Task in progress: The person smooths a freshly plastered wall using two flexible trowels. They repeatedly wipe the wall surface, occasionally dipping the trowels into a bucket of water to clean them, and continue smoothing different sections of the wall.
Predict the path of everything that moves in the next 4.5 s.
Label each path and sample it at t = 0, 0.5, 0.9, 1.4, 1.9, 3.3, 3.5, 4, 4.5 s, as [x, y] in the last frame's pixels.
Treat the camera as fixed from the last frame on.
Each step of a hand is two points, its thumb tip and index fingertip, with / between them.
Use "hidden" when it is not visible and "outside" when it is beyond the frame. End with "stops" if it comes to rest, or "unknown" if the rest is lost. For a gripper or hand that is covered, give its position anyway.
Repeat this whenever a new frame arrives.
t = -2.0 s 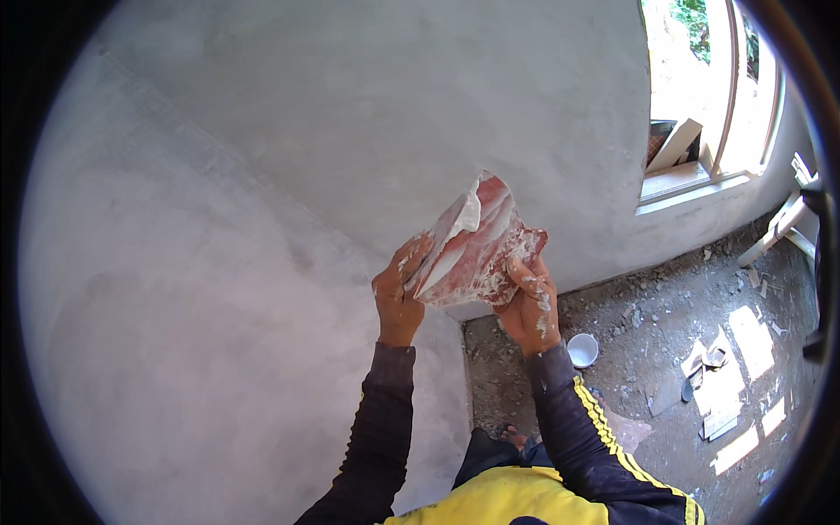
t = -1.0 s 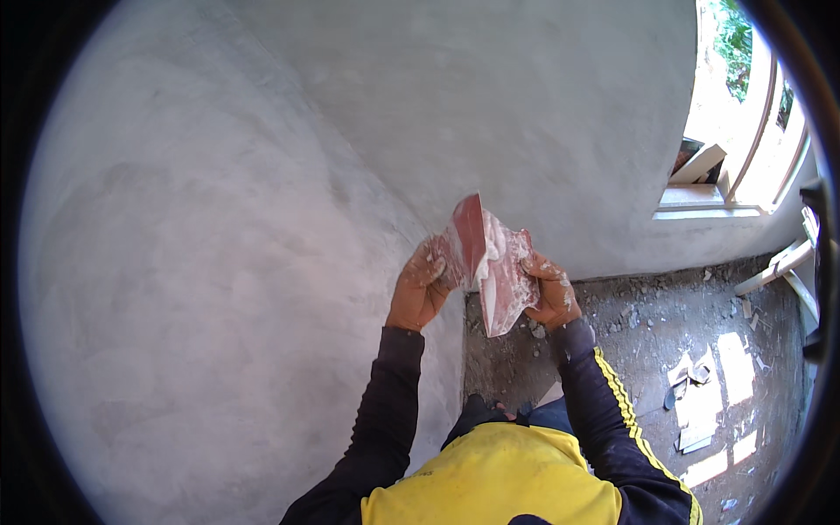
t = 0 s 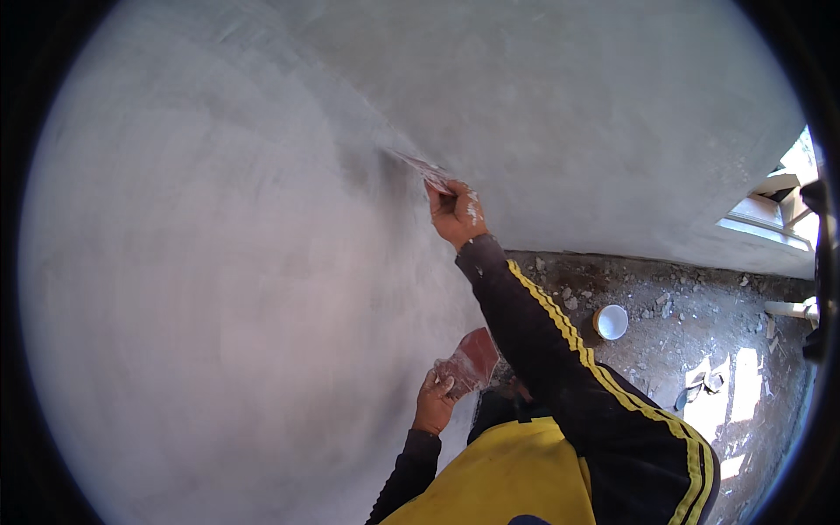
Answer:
wide red plastic scraper: [425, 171] [465, 261] [434, 216] [526, 180] [415, 226] [499, 203] [479, 211] [505, 216] [400, 144]
narrow red plastic scraper: [469, 364] [476, 411] [464, 391] [487, 359] [461, 361] [475, 351] [471, 357] [469, 355] [459, 354]
left hand: [451, 378]/[450, 363] [462, 425]/[459, 410] [458, 397]/[457, 383] [467, 369]/[469, 357] [459, 363]/[461, 350] [460, 357]/[463, 349] [457, 362]/[460, 355] [455, 363]/[457, 355] [449, 368]/[449, 359]
right hand: [449, 182]/[445, 177] [484, 274]/[479, 263] [447, 230]/[443, 222] [552, 213]/[546, 197] [431, 233]/[426, 229] [495, 197]/[493, 197] [482, 215]/[484, 212] [502, 217]/[507, 212] [395, 144]/[399, 143]

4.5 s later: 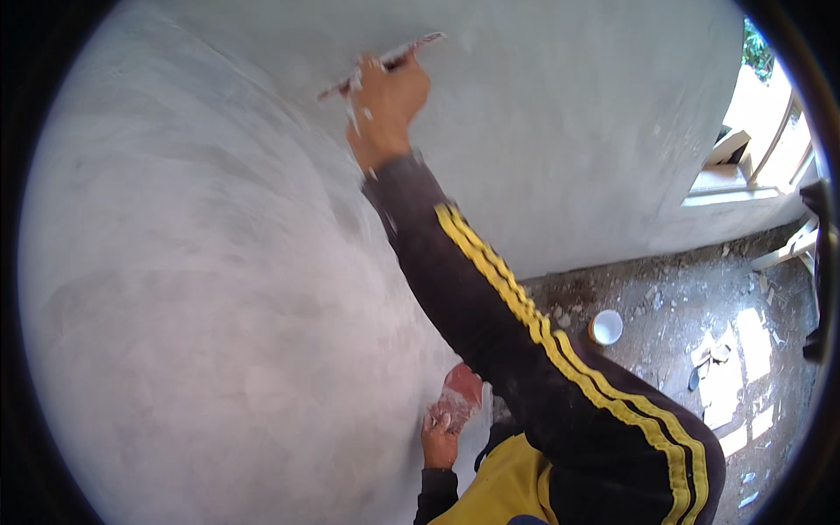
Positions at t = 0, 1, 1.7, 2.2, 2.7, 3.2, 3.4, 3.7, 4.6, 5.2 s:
wide red plastic scraper: [383, 63] outside [495, 264] [468, 250] [476, 268] [458, 254] [513, 231] [439, 241] [414, 230] [505, 204]
narrow red plastic scraper: [457, 398] [489, 379] [488, 411] [482, 407] [480, 404] [482, 406] [489, 391] [480, 397] [465, 397] [491, 372]
left hand: [451, 420]/[444, 407] [476, 399]/[471, 388] [476, 425]/[473, 418] [471, 423]/[467, 416] [467, 418]/[464, 412] [469, 418]/[466, 414] [474, 402]/[471, 399] [476, 399]/[473, 394] [468, 397]/[465, 390] [476, 383]/[474, 377]
right hand: [372, 61]/[380, 62] [448, 23]/[418, 3] [487, 271]/[494, 257] [467, 252]/[468, 249] [482, 261]/[478, 259] [471, 255]/[466, 250] [528, 246]/[523, 238] [456, 252]/[446, 247] [425, 243]/[419, 236] [526, 227]/[519, 213]

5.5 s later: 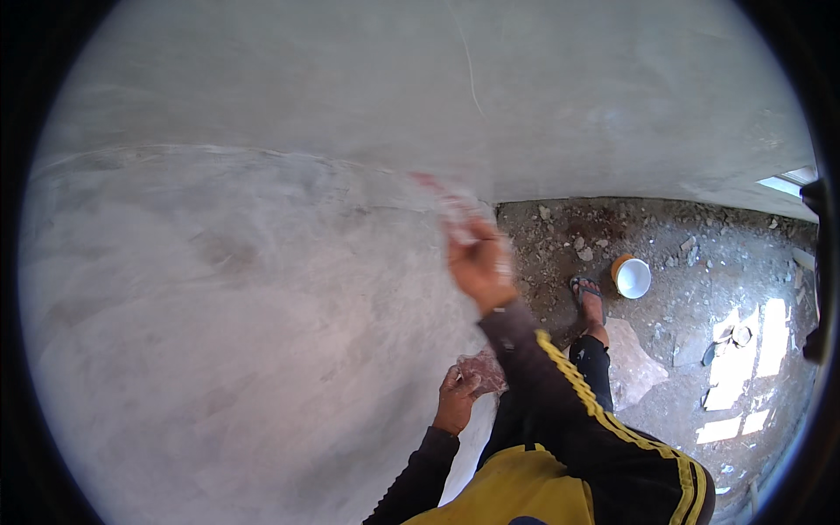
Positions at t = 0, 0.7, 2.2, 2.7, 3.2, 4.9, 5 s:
wide red plastic scraper: [448, 199] [457, 119] [511, 164] [695, 78] [408, 170] [411, 168] [447, 198]
narrow red plastic scraper: [480, 373] [480, 365] [497, 338] [509, 329] [479, 345] [450, 345] [419, 334]
left hand: [475, 376]/[475, 365] [475, 371]/[474, 354] [479, 353]/[478, 339] [487, 342]/[487, 327] [476, 346]/[476, 333] [435, 363]/[431, 346] [411, 355]/[404, 337]
right hand: [473, 217]/[464, 197] [509, 160]/[500, 146] [531, 171]/[525, 164] [744, 137]/[737, 109] [429, 172]/[421, 170] [416, 197]/[407, 152] [447, 222]/[451, 173]

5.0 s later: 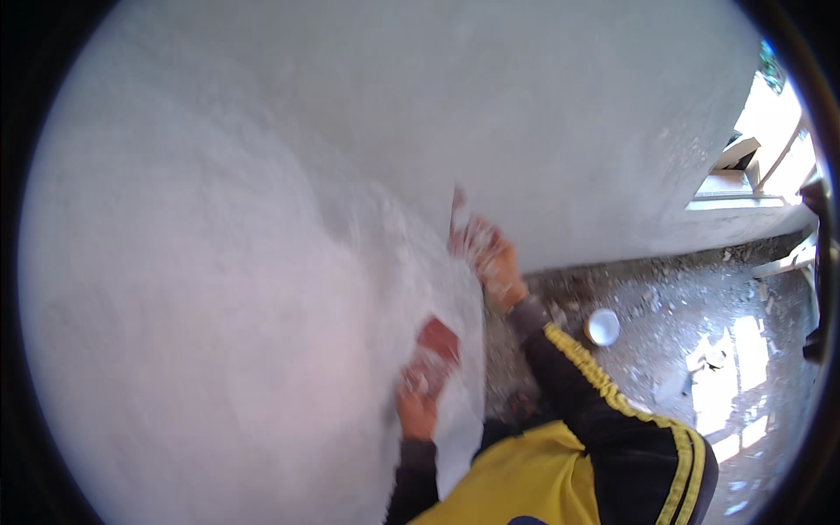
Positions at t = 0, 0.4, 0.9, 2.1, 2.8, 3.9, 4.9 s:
wide red plastic scraper: [469, 230] [515, 229] [553, 216] [580, 125] [487, 62] [489, 53] [649, 285]
narrow red plastic scraper: [430, 358] [463, 278] [477, 262] [470, 318] [457, 362] [461, 366] [543, 355]
left hand: [423, 377]/[415, 363] [445, 309]/[439, 288] [461, 295]/[452, 273] [455, 346]/[458, 332] [446, 383]/[446, 373] [449, 391]/[448, 380] [529, 365]/[530, 357]
right hand: [470, 246]/[471, 214] [527, 278]/[526, 226] [562, 269]/[567, 219] [590, 164]/[595, 116] [476, 98]/[474, 55] [485, 109]/[485, 54] [643, 310]/[647, 284]

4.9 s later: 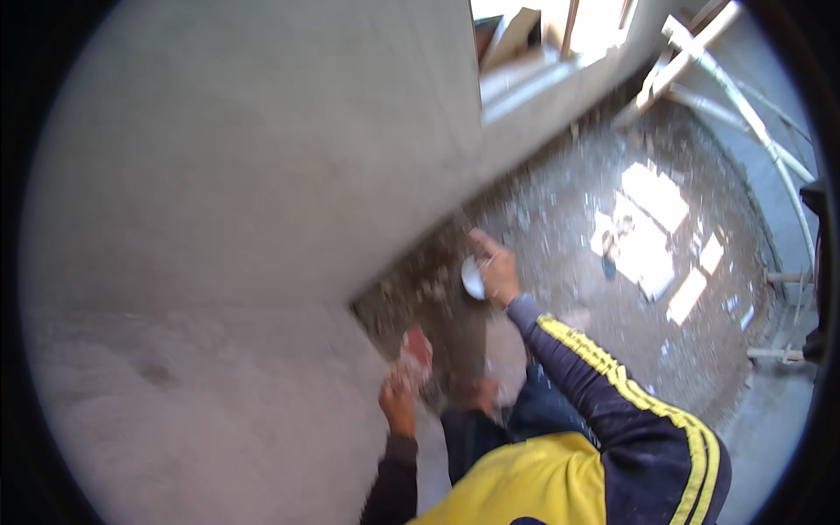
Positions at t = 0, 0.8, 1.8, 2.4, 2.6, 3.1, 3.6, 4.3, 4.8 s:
wide red plastic scraper: [471, 232] [528, 327] [529, 313] [502, 305] [495, 303] [492, 226] [442, 219] [289, 312] [241, 325]
narrow red plastic scraper: [412, 360] [473, 280] [477, 285] [475, 282] [475, 282] [465, 243] [400, 217] [227, 333] [199, 316]
left hand: [403, 378]/[402, 368] [474, 289]/[466, 285] [471, 288]/[469, 282] [465, 294]/[462, 288] [464, 293]/[460, 288] [449, 257]/[448, 255] [382, 243]/[386, 240] [251, 366]/[234, 353] [248, 361]/[230, 349]
right hand: [481, 260]/[469, 233] [533, 333]/[534, 326] [537, 319]/[539, 314] [515, 306]/[516, 299] [510, 303]/[510, 296] [493, 250]/[485, 234] [465, 227]/[456, 201] [317, 318]/[301, 283] [267, 325]/[255, 305]

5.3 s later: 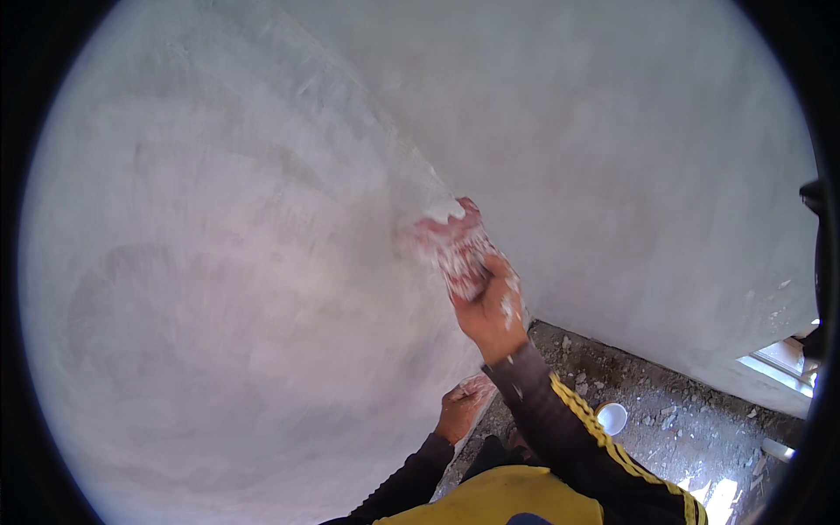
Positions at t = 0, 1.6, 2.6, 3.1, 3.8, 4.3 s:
wide red plastic scraper: [455, 245] [523, 147] [449, 191] [554, 241] [571, 244] [564, 304]
narrow red plastic scraper: [475, 386] [452, 345] [415, 392] [440, 294] [500, 280] [501, 270]
left hand: [480, 392]/[484, 376] [443, 376]/[436, 354] [418, 414]/[413, 397] [432, 330]/[424, 307] [475, 314]/[479, 290] [470, 304]/[474, 279]
right hand: [485, 261]/[475, 247] [551, 188]/[543, 166] [480, 217]/[474, 203] [565, 277]/[568, 254] [571, 291]/[575, 267] [559, 320]/[563, 299]

